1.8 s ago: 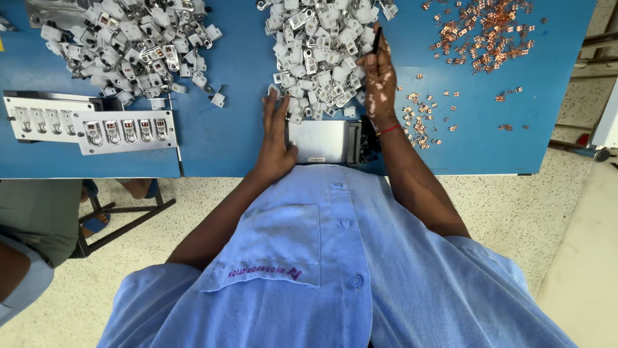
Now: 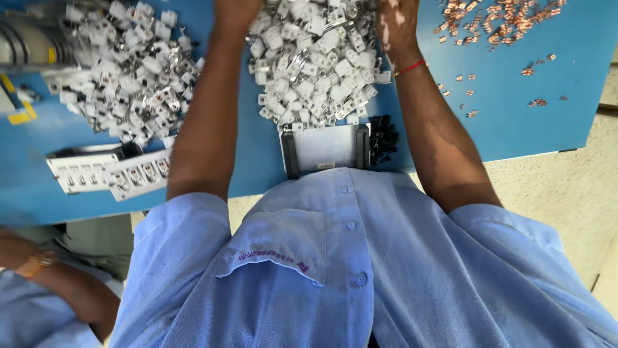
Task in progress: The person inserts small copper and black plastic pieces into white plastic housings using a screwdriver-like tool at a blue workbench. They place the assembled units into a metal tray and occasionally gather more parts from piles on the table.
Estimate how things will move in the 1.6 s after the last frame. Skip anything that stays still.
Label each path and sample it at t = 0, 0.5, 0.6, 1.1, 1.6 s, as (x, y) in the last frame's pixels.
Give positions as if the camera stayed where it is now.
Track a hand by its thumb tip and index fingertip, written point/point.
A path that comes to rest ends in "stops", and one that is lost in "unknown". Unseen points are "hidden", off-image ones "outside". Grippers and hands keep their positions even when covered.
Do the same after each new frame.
pile of white plastic housings: (314, 58) (319, 89) (322, 87) (328, 75) (320, 70)

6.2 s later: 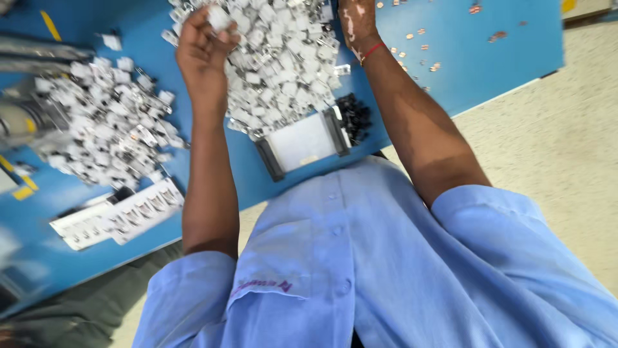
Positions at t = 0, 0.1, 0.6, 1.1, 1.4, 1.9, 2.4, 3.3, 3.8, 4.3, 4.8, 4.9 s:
thin black tweezer-like tool: hidden hidden (383, 125) (378, 129) (340, 143) (270, 177) (246, 191) (278, 189) (305, 175) (308, 175) (299, 167) (301, 165)
five-slot metal tray: hidden hidden hidden (193, 203) (193, 203) (193, 203) (193, 203) (194, 199) (258, 157) (265, 151) stops
pile of white plastic housings: (277, 56) (232, 95) stops
left hand: (227, 30)/(211, 4) (235, 62)/(226, 35) (337, 136)/(338, 127) (337, 133)/(337, 122) (311, 139)/(308, 133) (271, 175)/(275, 164) (248, 182)/(249, 170) (186, 197)/(182, 183) (256, 174)/(255, 165) (275, 180)/(281, 175) (206, 143)/(194, 140) (210, 147)/(198, 146)

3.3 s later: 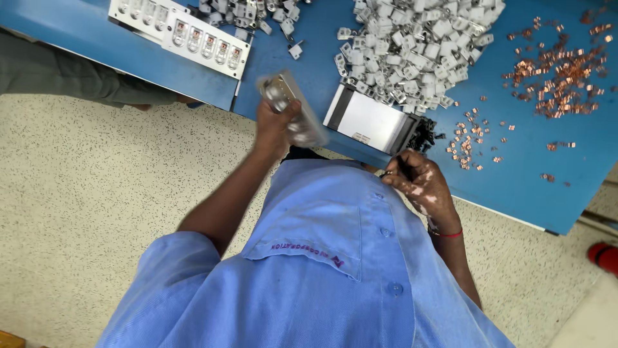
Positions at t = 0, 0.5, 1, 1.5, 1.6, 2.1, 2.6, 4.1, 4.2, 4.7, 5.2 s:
thin black tweezer-like tool: (405, 169) (436, 177) (436, 179) (442, 169) (446, 168) (450, 155) (451, 157) (462, 180) (465, 181) (458, 151) (495, 176)
five-slot metal tray: (293, 109) (370, 127) (384, 130) stops
white plastic housing: hidden hidden hidden (351, 73) (351, 80) (417, 138) (419, 142) (363, 113) (363, 114) (362, 118) (360, 121)
left hand: (302, 104)/(290, 87) (354, 137)/(355, 129) (362, 154)/(366, 155) (346, 78)/(347, 67) (351, 85)/(349, 75) (417, 150)/(422, 138) (422, 154)/(428, 144) (369, 123)/(374, 107) (365, 125)/(370, 107) (389, 142)/(395, 128) (435, 159)/(439, 156)
right hand: (383, 180)/(390, 172) (412, 184)/(422, 178) (414, 182)/(425, 178) (417, 172)/(426, 165) (424, 169)/(432, 163) (440, 148)/(452, 139) (443, 153)/(446, 143) (463, 176)/(455, 174) (461, 176)/(453, 175) (455, 155)/(465, 152) (472, 164)/(480, 170)

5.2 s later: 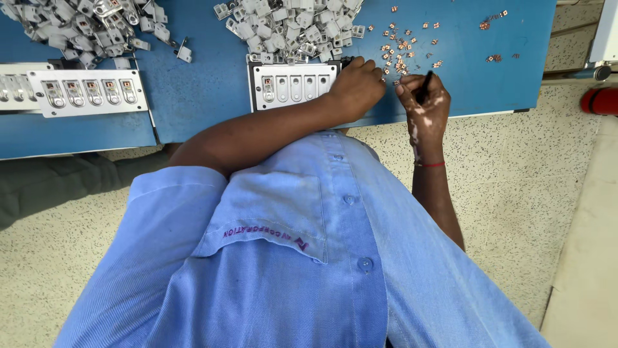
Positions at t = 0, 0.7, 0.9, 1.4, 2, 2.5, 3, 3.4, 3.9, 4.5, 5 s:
thin black tweezer-like tool: (425, 86) (385, 101) (388, 109) (389, 124) (392, 84) (395, 94) (396, 102) (387, 75) (421, 93) (377, 106) (375, 104)
white plastic housing: hidden hidden hidden (339, 41) (358, 92) (353, 92) (286, 84) (282, 91) stops
left hand: (368, 96)/(371, 90) (349, 106)/(347, 94) (348, 110)/(346, 95) (341, 55)/(343, 36) (353, 102)/(361, 84) (354, 103)/(360, 87) (289, 96)/(287, 75) (299, 95)/(297, 77) (379, 75)/(384, 71) (346, 116)/(350, 102) (346, 120)/(345, 105)
right hand: (397, 85)/(408, 87) (353, 104)/(366, 93) (359, 119)/(368, 106) (362, 132)/(369, 125) (382, 86)/(380, 77) (393, 92)/(394, 88) (389, 102)/(385, 100) (382, 81)/(396, 73) (399, 91)/(408, 93) (353, 116)/(366, 96) (352, 124)/(360, 111)

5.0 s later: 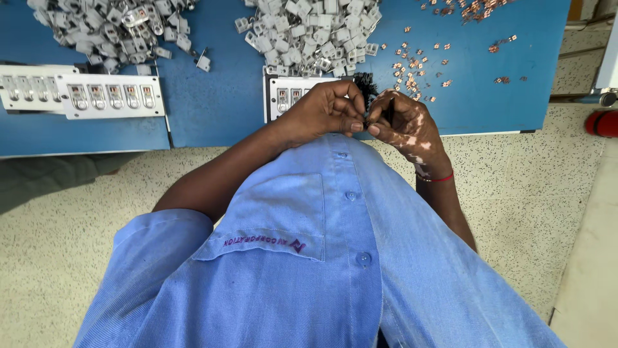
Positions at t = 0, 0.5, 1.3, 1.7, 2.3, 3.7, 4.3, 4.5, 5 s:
thin black tweezer-like tool: (389, 111) (371, 154) (387, 112) (396, 90) (397, 105) (404, 84) (421, 106) (409, 102) (353, 102)
white plastic housing: hidden hidden (348, 105) (345, 98) (346, 105) hidden (303, 96) stops
left hand: (360, 126)/(360, 112) (320, 39)/(324, 24) (358, 117)/(357, 103) (356, 109)/(361, 92) (356, 119)/(361, 100) (321, 107)/(320, 85) (381, 106)/(381, 103) (374, 99)/(377, 92) (331, 92)/(335, 92)
right hand: (366, 130)/(374, 117) (357, 159)/(352, 151) (363, 105)/(366, 96) (383, 96)/(383, 82) (381, 106)/(380, 105) (396, 91)/(401, 88) (405, 109)/(407, 105) (392, 108)/(390, 107) (337, 101)/(340, 93)

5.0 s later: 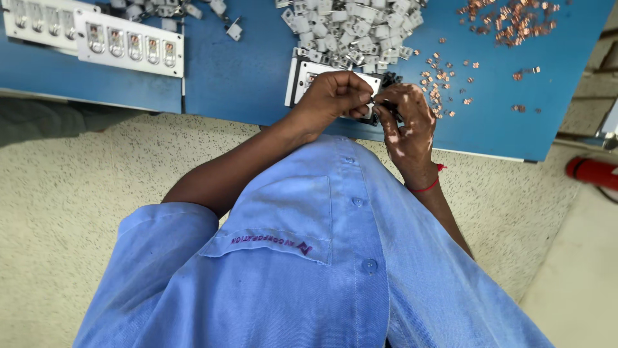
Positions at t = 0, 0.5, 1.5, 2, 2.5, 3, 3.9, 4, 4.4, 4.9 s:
thin black tweezer-like tool: (393, 109) (377, 126) (404, 101) (447, 94) (422, 107) (428, 123) (408, 88) (418, 101) (403, 163) (415, 119)
white plastic housing: hidden (309, 33) (375, 96) (381, 97) (373, 99) (338, 99) (342, 92) (342, 92) (342, 92) hidden
left hand: (367, 95)/(369, 94) (325, 35)/(312, 24) (372, 109)/(382, 90) (380, 109)/(387, 92) (375, 109)/(385, 91) (344, 108)/(345, 93) (367, 124)/(370, 118) (370, 123)/(370, 121) (394, 117)/(395, 113) (371, 112)/(375, 105)
right hand: (376, 105)/(382, 98) (360, 132)/(360, 128) (382, 97)/(392, 82) (437, 96)/(439, 90) (413, 105)/(417, 102) (413, 119)/(409, 116) (409, 98)/(413, 95) (413, 102)/(416, 100) (393, 169)/(394, 165) (388, 127)/(401, 117)

